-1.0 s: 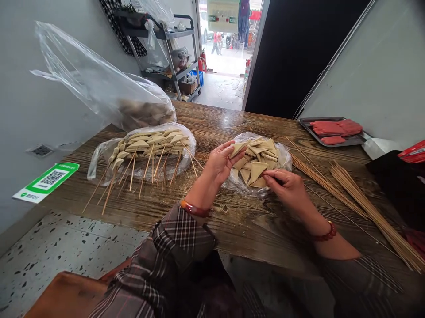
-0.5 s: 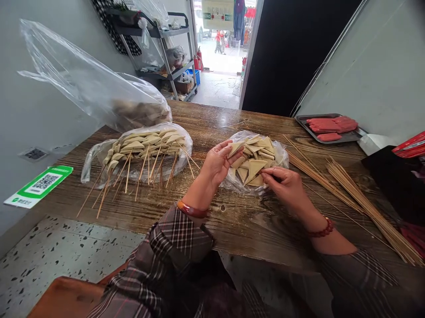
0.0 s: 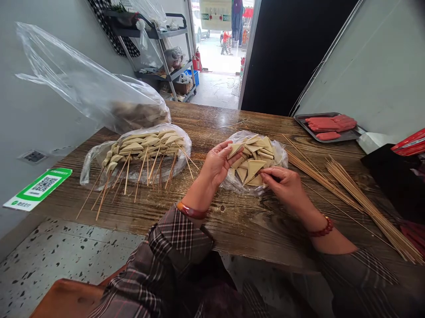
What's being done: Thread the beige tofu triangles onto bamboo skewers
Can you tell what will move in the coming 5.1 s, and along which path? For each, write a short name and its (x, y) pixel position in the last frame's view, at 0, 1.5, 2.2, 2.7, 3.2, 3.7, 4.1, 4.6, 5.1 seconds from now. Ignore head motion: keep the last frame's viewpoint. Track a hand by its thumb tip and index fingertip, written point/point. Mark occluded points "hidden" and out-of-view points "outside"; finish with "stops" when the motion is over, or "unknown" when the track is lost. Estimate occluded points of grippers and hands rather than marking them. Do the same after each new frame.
beige tofu triangle: (234, 150) (241, 151) (242, 153) (244, 154) (245, 153) (243, 153) (245, 153) (249, 155) (250, 158)
left hand: (233, 148)/(232, 143) (244, 148)/(242, 144) (246, 151)/(245, 149) (247, 151)/(246, 149) (248, 151)/(247, 146) (244, 146)/(248, 149) (246, 148)/(251, 150) (251, 150)/(255, 152) (253, 150)/(256, 152)

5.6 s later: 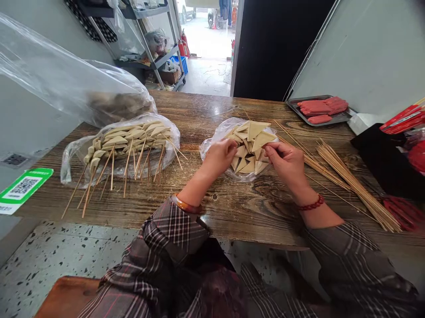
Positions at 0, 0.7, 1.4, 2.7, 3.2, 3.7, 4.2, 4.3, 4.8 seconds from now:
beige tofu triangle: (262, 140) (259, 140) (240, 143) (237, 149) stops
beige tofu triangle: hidden hidden (219, 133) (220, 136) (222, 136) (226, 137) stops
bamboo skewer: (267, 146) (264, 146) (253, 155) (251, 158) stops
left hand: (236, 151)/(239, 149) (238, 157)/(240, 154) (221, 134)/(220, 132) (218, 135)/(224, 129) (222, 133)/(222, 131) (227, 134)/(225, 132) (230, 135)/(227, 132) (228, 134)/(225, 129) (228, 132)/(231, 133)
right hand: (266, 148)/(262, 148) (263, 149)/(258, 150) (254, 158)/(251, 160) (253, 162)/(249, 164) (254, 161)/(250, 165) (253, 161)/(250, 164) (251, 161)/(249, 164) stops

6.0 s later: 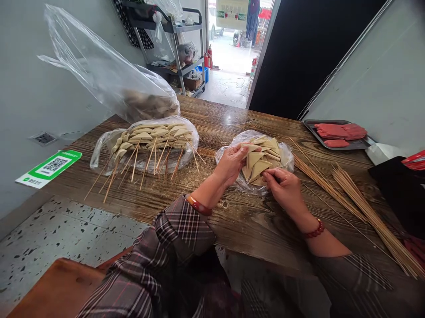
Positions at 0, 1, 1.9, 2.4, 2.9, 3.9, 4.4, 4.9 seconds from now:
beige tofu triangle: (254, 158) (256, 164) (256, 165) (256, 164) (260, 162) stops
beige tofu triangle: (251, 148) (249, 155) (247, 158) (247, 157) (250, 155) (250, 156) stops
left hand: (254, 145)/(259, 148) (253, 146)/(254, 143) (257, 154)/(253, 148) (258, 154)/(252, 148) (251, 144)/(252, 146) (247, 142)/(255, 145) (250, 143)/(257, 147) (246, 145)/(253, 149)
right hand: (264, 173)/(261, 178) (264, 173)/(259, 174) (266, 173)/(260, 173) (265, 173)/(260, 172) (270, 173)/(264, 172) (271, 173)/(266, 172) (270, 173)/(264, 172) (274, 174)/(270, 171)

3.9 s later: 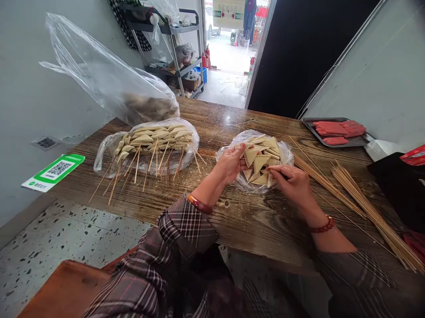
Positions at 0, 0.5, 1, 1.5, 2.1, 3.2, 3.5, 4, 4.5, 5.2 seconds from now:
beige tofu triangle: (261, 161) (262, 163) (262, 163) (263, 133) (146, 151) hidden hidden hidden hidden hidden
beige tofu triangle: (250, 155) (253, 156) (253, 157) (253, 121) (131, 141) hidden hidden hidden hidden hidden
bamboo skewer: (268, 168) (269, 169) (271, 168) (272, 152) (156, 166) (135, 151) (127, 157) hidden hidden hidden
left hand: (247, 141)/(254, 144) (249, 143)/(257, 146) (246, 144)/(253, 148) (253, 154)/(255, 153) (110, 136)/(110, 129) (116, 125)/(124, 128) (110, 145)/(106, 132) (82, 162)/(81, 138) (181, 168)/(186, 150) (245, 155)/(248, 149)
right hand: (271, 171)/(266, 171) (270, 172)/(265, 171) (274, 173)/(270, 169) (277, 161)/(279, 154) (147, 173)/(166, 169) (133, 154)/(132, 161) (127, 165)/(125, 162) (119, 163)/(122, 156) (300, 175)/(296, 170) (311, 189)/(313, 193)

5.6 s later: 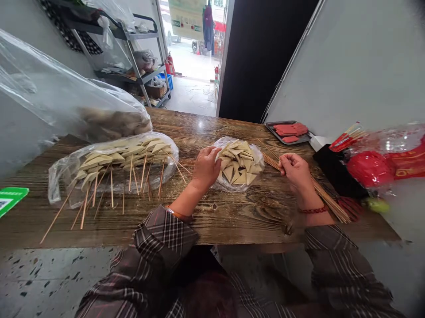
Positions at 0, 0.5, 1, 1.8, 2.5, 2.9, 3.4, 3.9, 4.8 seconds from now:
bamboo skewer: (280, 162) (251, 169) (249, 170) (235, 172) stops
left hand: (220, 159)/(222, 150) (222, 171)/(223, 165) (225, 165)/(224, 165) (223, 161)/(226, 154) (223, 161)/(224, 158) (223, 161)/(225, 159) (225, 161)/(225, 158) (229, 162)/(226, 159) (228, 159)/(234, 161)
right hand: (279, 156)/(279, 160) (247, 162)/(244, 163) (246, 165)/(241, 165) (234, 177)/(226, 171) stops

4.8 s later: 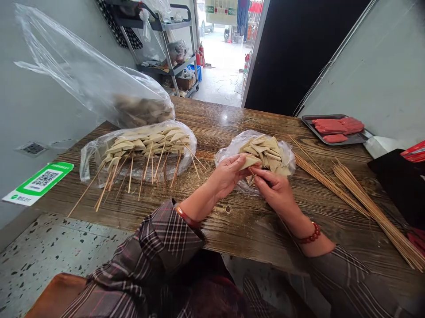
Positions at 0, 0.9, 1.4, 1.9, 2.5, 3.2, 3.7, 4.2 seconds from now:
bamboo skewer: (254, 174) (256, 177) (255, 177) (254, 177) (255, 177) (256, 178) (280, 167) (273, 168)
beige tofu triangle: (250, 161) (253, 164) (251, 162) (251, 163) (254, 164) (254, 164) (274, 151) (269, 152)
left hand: (250, 156)/(256, 159) (259, 164)/(264, 168) (254, 159)/(258, 163) (254, 161)/(262, 167) (257, 163)/(261, 169) (257, 162)/(263, 169) (249, 158)/(251, 158) (251, 175)/(246, 167)
right hand: (255, 178)/(248, 170) (254, 176)/(251, 177) (255, 179)/(249, 177) (254, 178)/(248, 177) (253, 175)/(249, 177) (253, 176)/(248, 177) (278, 162)/(271, 159) (271, 163)/(264, 160)

